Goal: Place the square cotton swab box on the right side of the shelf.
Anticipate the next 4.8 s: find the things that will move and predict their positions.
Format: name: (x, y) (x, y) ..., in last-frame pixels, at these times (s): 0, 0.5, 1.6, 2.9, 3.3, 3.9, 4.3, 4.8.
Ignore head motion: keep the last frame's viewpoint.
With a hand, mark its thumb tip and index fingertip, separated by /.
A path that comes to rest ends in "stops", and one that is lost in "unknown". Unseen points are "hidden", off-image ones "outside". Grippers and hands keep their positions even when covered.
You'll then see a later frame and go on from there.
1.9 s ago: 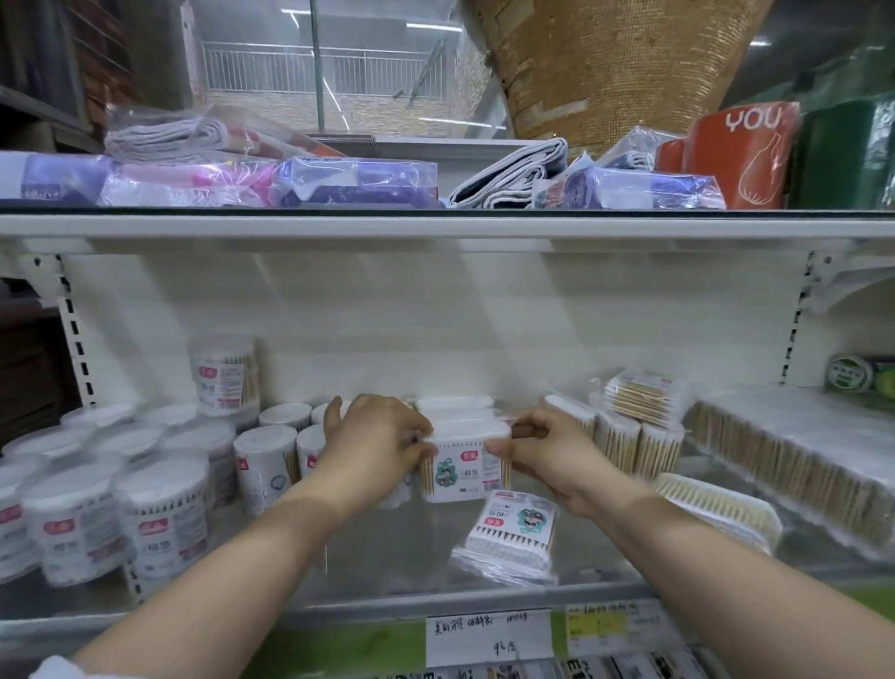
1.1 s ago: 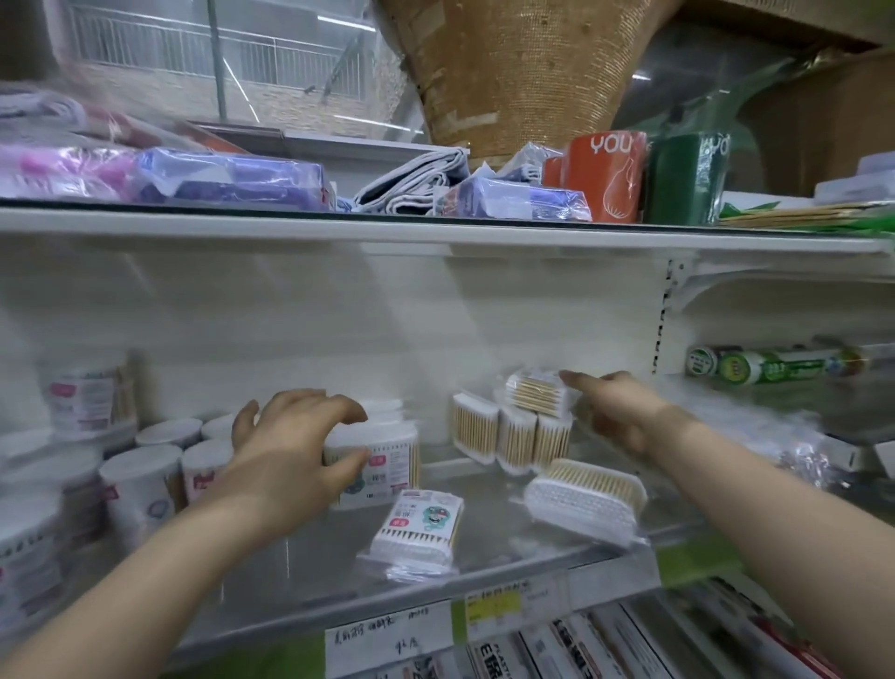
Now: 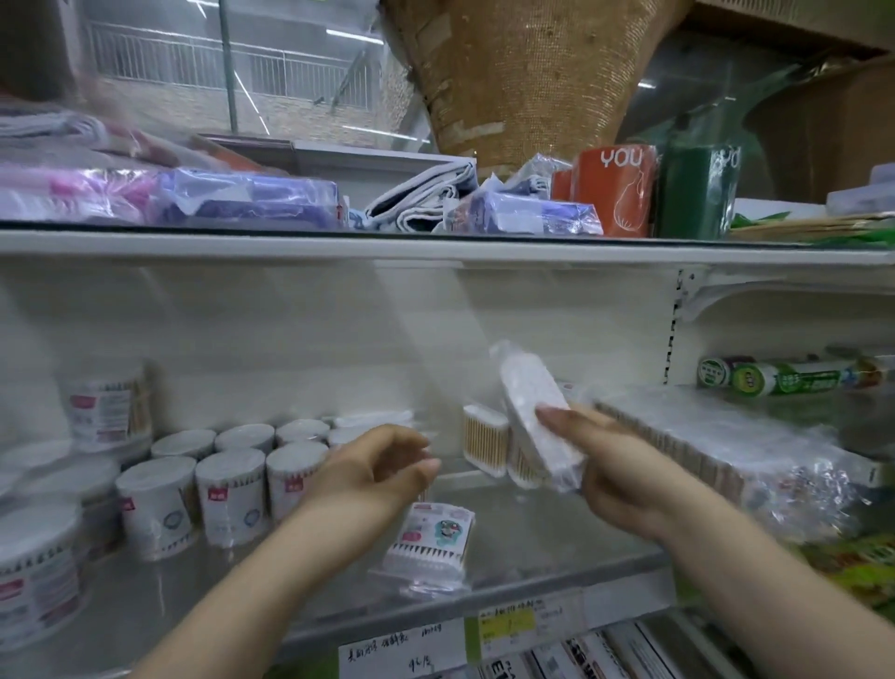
wide cotton swab pack: (538, 417) (437, 451) (408, 560) (469, 387) (474, 410) (456, 440) (487, 426) (487, 426)
left hand: (437, 456)/(437, 443) (403, 467)/(409, 445) (356, 495)/(340, 470) (344, 518)/(360, 503) (389, 497)/(382, 483) (378, 511)/(388, 489) (415, 483)/(422, 466) (457, 480)/(452, 465)
right hand: (533, 415)/(516, 408) (468, 457)/(438, 435) (459, 584)/(467, 464) (468, 371)/(460, 354) (469, 392)/(445, 369) (447, 414)/(433, 410) (493, 373)/(483, 352) (538, 418)/(571, 373)

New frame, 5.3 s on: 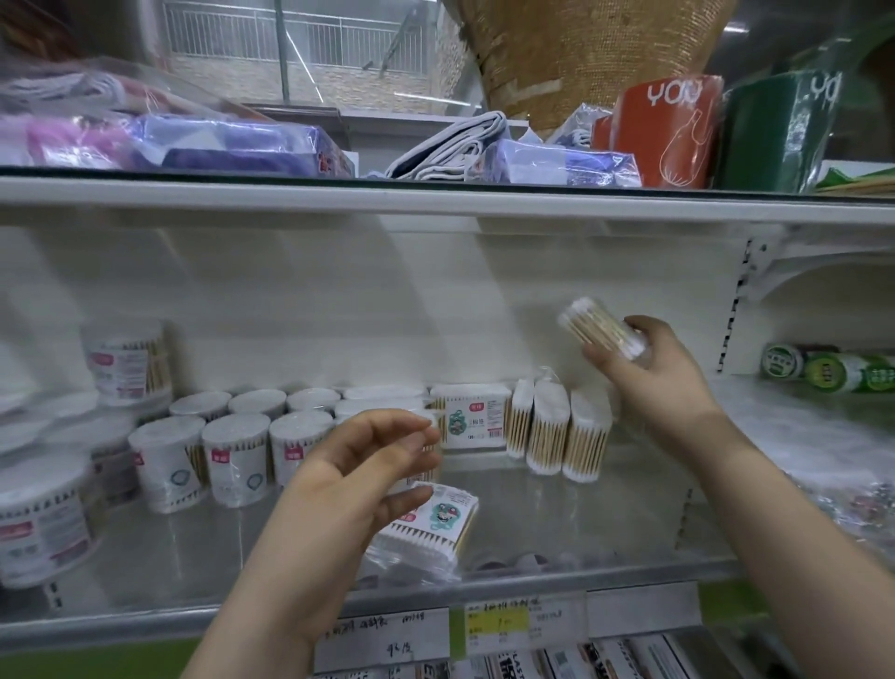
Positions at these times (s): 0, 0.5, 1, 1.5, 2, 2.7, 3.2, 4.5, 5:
wide cotton swab pack: (603, 330) (460, 402) (419, 471) (408, 437) (412, 437) (442, 474) (441, 402) (464, 425) (457, 439)
left hand: (426, 453)/(434, 435) (411, 415)/(430, 415) (346, 408)/(406, 427) (380, 445)/(367, 404) (393, 462)/(368, 408) (434, 493)/(405, 435) (387, 460)/(378, 434) (403, 412)/(407, 403) (371, 426)/(382, 411)
right hand: (586, 342)/(619, 317) (511, 398)/(456, 411) (481, 509)/(449, 439) (492, 427)/(461, 389) (494, 456)/(489, 384) (466, 468)/(463, 373) (462, 402)/(454, 353) (473, 416)/(457, 384) (465, 420)/(448, 393)

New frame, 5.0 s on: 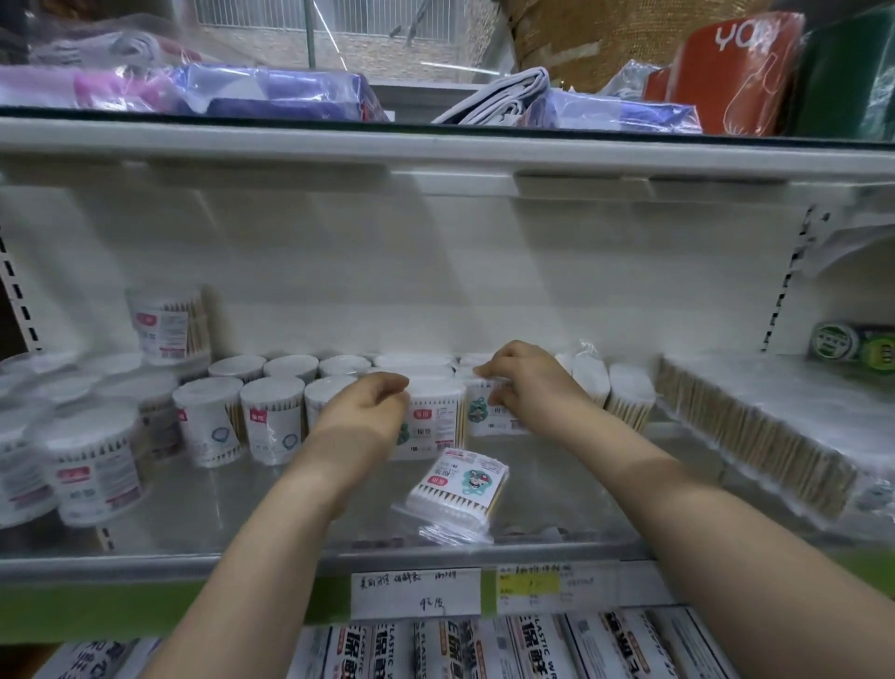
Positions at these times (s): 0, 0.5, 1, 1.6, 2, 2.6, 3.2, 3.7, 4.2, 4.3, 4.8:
wide cotton swab pack: (492, 403) (513, 379) stops
wide cotton swab pack: (631, 396) (631, 396) (664, 397) (562, 388) (522, 436) (495, 409) (471, 437) (495, 425) (534, 399) (527, 411) (517, 421)
left hand: (403, 389)/(413, 376) (407, 381)/(396, 344) (427, 410)/(441, 393) (437, 392)/(460, 389) (496, 471)/(471, 421) (449, 446)/(436, 390) (483, 437)/(446, 371) (505, 444)/(509, 377) (479, 379)/(499, 352) (474, 380)/(497, 358) (452, 393)/(497, 373)
right hand: (494, 390)/(477, 363) (610, 354)/(652, 321) (660, 419)/(666, 375) (588, 461)/(584, 377) (579, 484)/(558, 431) (569, 533)/(532, 463) (492, 477)/(499, 405) (489, 455)/(517, 368) (546, 408)/(571, 368) (543, 418)/(565, 384) (538, 414)/(563, 387)

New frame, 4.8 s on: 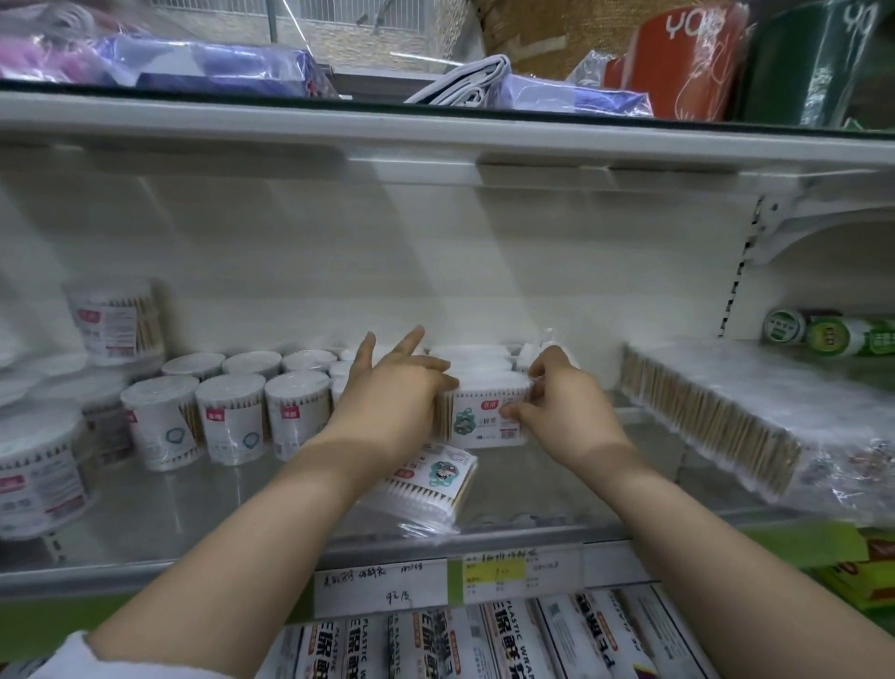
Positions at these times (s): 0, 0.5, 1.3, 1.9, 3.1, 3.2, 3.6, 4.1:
wide cotton swab pack: (552, 350) (563, 384) (581, 385) (512, 355) (378, 279) (375, 290) (374, 316) (376, 321)
left hand: (419, 386)/(464, 364) (424, 380)/(461, 362) (350, 425)/(374, 401) (421, 395)/(435, 382) (363, 289)/(357, 276) (363, 302)/(358, 297) (358, 326)/(355, 327) (348, 345)/(350, 337)
right hand: (506, 404)/(530, 376) (541, 343)/(565, 311) (589, 370)/(607, 376) (559, 365)/(541, 342) (414, 275)/(427, 262) (409, 283)/(419, 268) (407, 310)/(414, 300) (400, 310)/(431, 266)

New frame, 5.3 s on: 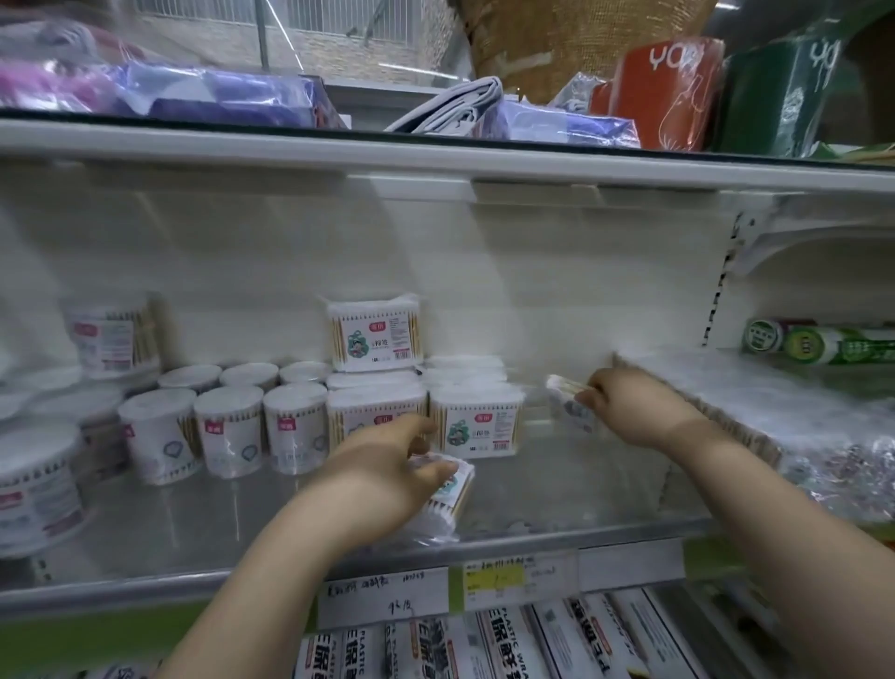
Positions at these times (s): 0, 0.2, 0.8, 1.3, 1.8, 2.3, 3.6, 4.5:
small cotton swab pack: (572, 400) (585, 380) (463, 438) (456, 412) (563, 345) (537, 383) (572, 362) (572, 362)
small cotton swab pack: (441, 497) (441, 497) (441, 497) (441, 497) (441, 497) (443, 482) (471, 402) (474, 410)
left hand: (460, 454)/(443, 415) (471, 443)/(456, 408) (452, 412)/(437, 370) (442, 422)/(422, 411) (465, 484)/(456, 459) (478, 462)/(461, 426) (497, 397)/(447, 343) (503, 449)/(486, 420)
right hand: (579, 382)/(595, 396) (600, 349)/(603, 374) (475, 379)/(470, 401) (481, 408)/(488, 381) (579, 340)/(587, 314) (541, 379)/(550, 361) (465, 486)/(466, 375) (527, 415)/(520, 387)

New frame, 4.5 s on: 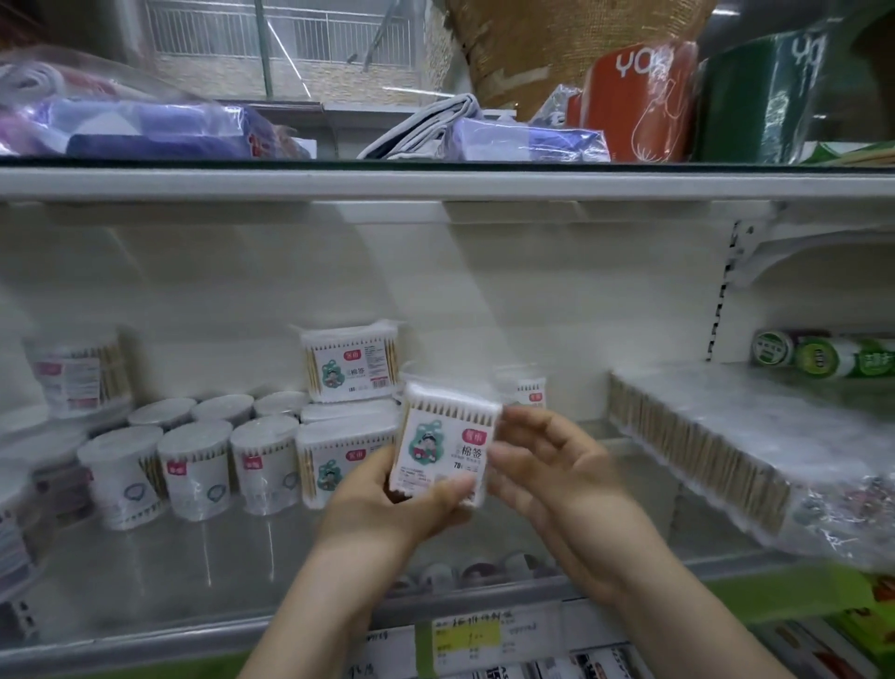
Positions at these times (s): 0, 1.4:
small cotton swab pack: (445, 445) (524, 418)
left hand: (474, 489)/(457, 456) (433, 479)/(441, 479)
right hand: (494, 454)/(493, 419) (535, 414)/(542, 401)

